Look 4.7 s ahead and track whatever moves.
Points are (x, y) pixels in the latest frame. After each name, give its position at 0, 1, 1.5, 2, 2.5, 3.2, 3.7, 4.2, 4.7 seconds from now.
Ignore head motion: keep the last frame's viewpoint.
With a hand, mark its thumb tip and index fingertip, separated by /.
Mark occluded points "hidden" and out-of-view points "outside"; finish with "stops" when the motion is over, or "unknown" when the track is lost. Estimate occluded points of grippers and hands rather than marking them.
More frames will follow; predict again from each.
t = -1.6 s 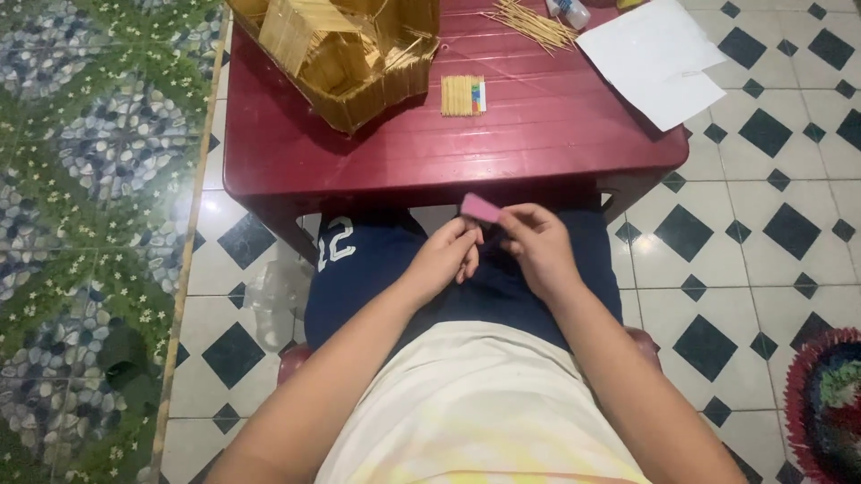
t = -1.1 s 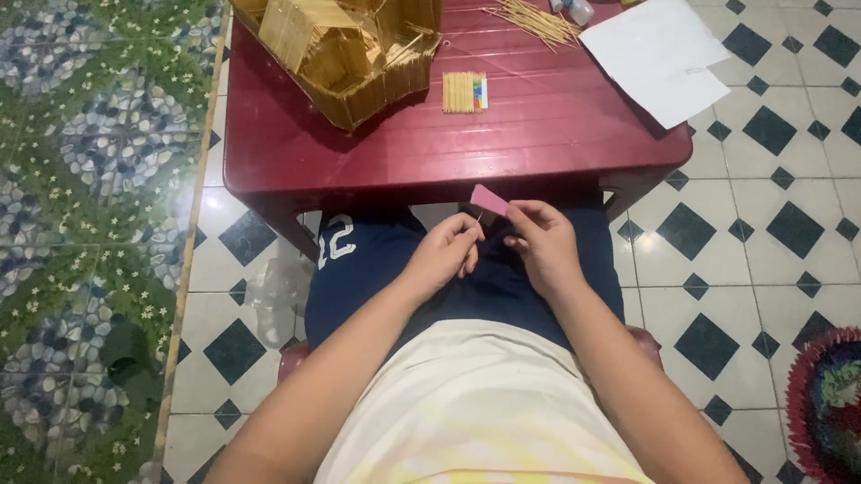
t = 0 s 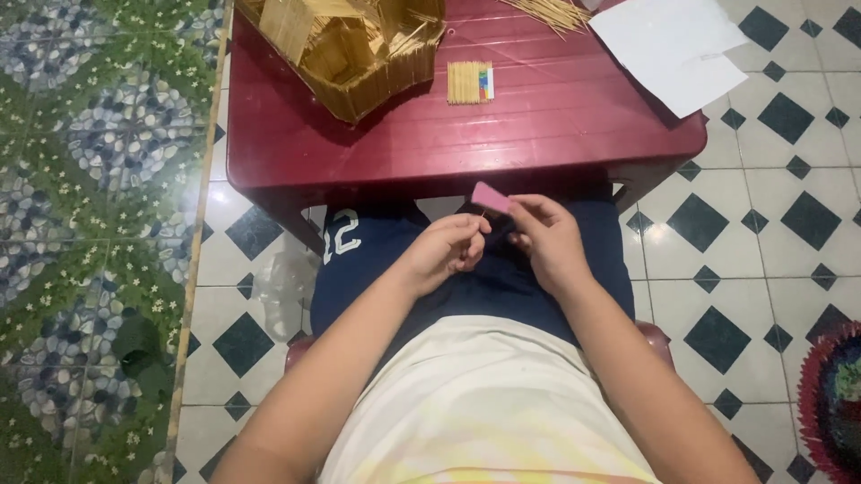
thin wooden toothpick: (482, 218) (483, 212) (483, 210) hidden hidden (481, 207) (481, 208) (487, 199) (485, 200)
right hand: (506, 207)/(508, 196) (496, 211)/(498, 204) (508, 208)/(515, 197) (492, 214)/(494, 206) (488, 215)/(494, 211) (502, 210)/(513, 201) (502, 207)/(508, 200) (491, 215)/(495, 205) (489, 212)/(492, 203)

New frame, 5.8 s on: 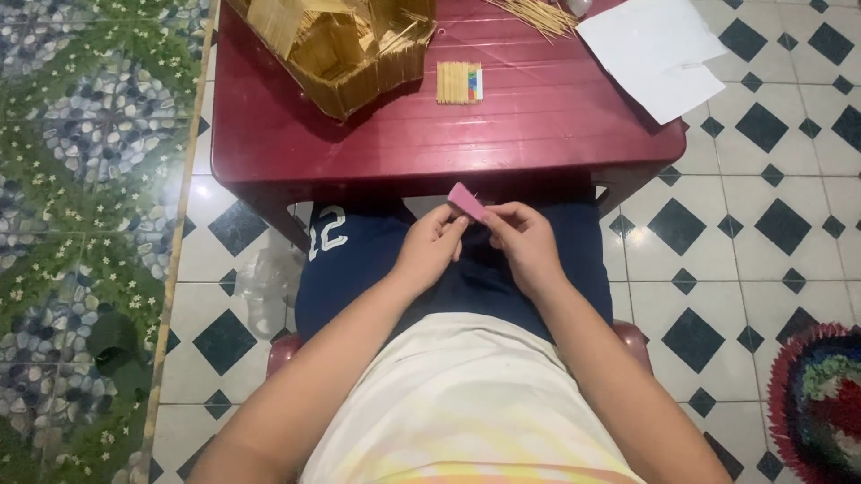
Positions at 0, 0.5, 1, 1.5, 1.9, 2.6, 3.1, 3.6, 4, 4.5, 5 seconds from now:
pink sanding block: (468, 203) (468, 201) (496, 185) (486, 192) (479, 197) (475, 211) (466, 212) (484, 195) (476, 201) (482, 193) (470, 201)
left hand: (463, 218)/(474, 218) (463, 217)/(475, 217) (456, 216)/(474, 224) (463, 218)/(477, 222) (465, 219)/(477, 224) (462, 225)/(470, 218) (458, 201)/(461, 201) (461, 218)/(473, 223) (457, 211)/(475, 211) (459, 228)/(476, 222) (461, 222)/(478, 224)
right hand: (479, 214)/(482, 208) (478, 213)/(484, 208) (509, 199)/(513, 192) (501, 201)/(504, 196) (497, 205)/(489, 199) (490, 211)/(480, 206) (484, 218)/(474, 213) (499, 200)/(497, 189) (487, 214)/(486, 200) (494, 201)/(496, 193) (481, 213)/(483, 201)

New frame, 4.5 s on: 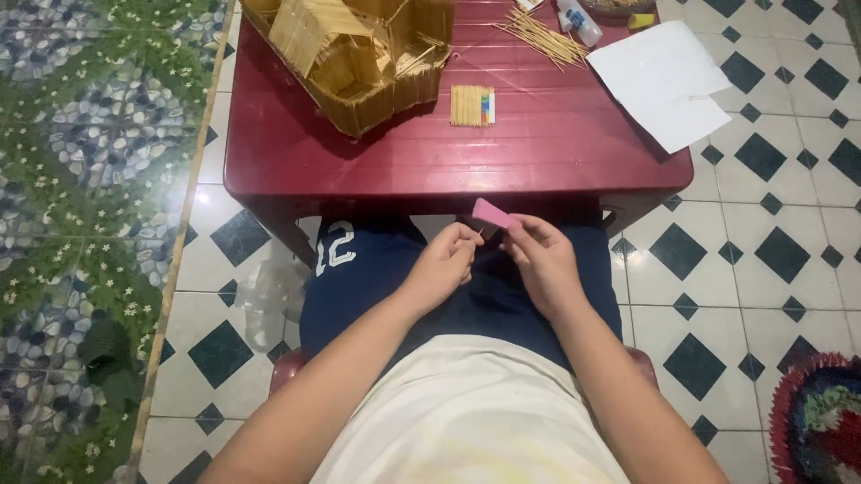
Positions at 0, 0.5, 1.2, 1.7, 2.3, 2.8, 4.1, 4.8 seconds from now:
right hand: (505, 224)/(507, 215) (492, 234)/(493, 223) (500, 230)/(503, 218) (500, 229)/(500, 219) (497, 230)/(499, 219) (499, 230)/(502, 218) (488, 235)/(486, 220) (501, 226)/(501, 215)

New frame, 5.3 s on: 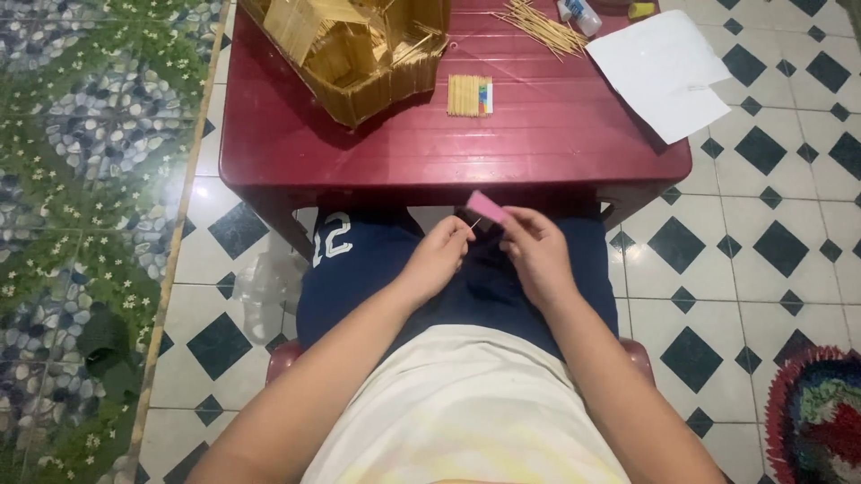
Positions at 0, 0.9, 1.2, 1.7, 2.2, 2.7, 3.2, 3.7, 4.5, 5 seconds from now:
pink sanding block: (488, 208) (495, 204) (490, 207) (509, 199) (518, 148) stops
thin wooden toothpick: (474, 225) (480, 224) (470, 223) (465, 211) (468, 220) (465, 217) (460, 231) (463, 228) (472, 141) (477, 87)
left hand: (463, 232)/(477, 238) (468, 231)/(483, 235) (464, 230)/(477, 231) (463, 221)/(472, 222) (468, 224)/(478, 215) (462, 223)/(472, 225) (463, 220)/(473, 221) (468, 223)/(475, 225) (470, 230)/(488, 235) (466, 236)/(482, 243)
right hand: (500, 219)/(502, 207) (506, 216)/(508, 208) (502, 217)/(505, 210) (525, 210)/(535, 207) (519, 156)/(542, 162) (465, 237)/(464, 189) (451, 251)/(463, 200) (457, 256)/(466, 204) (510, 143)/(519, 86) (478, 112)/(474, 69)

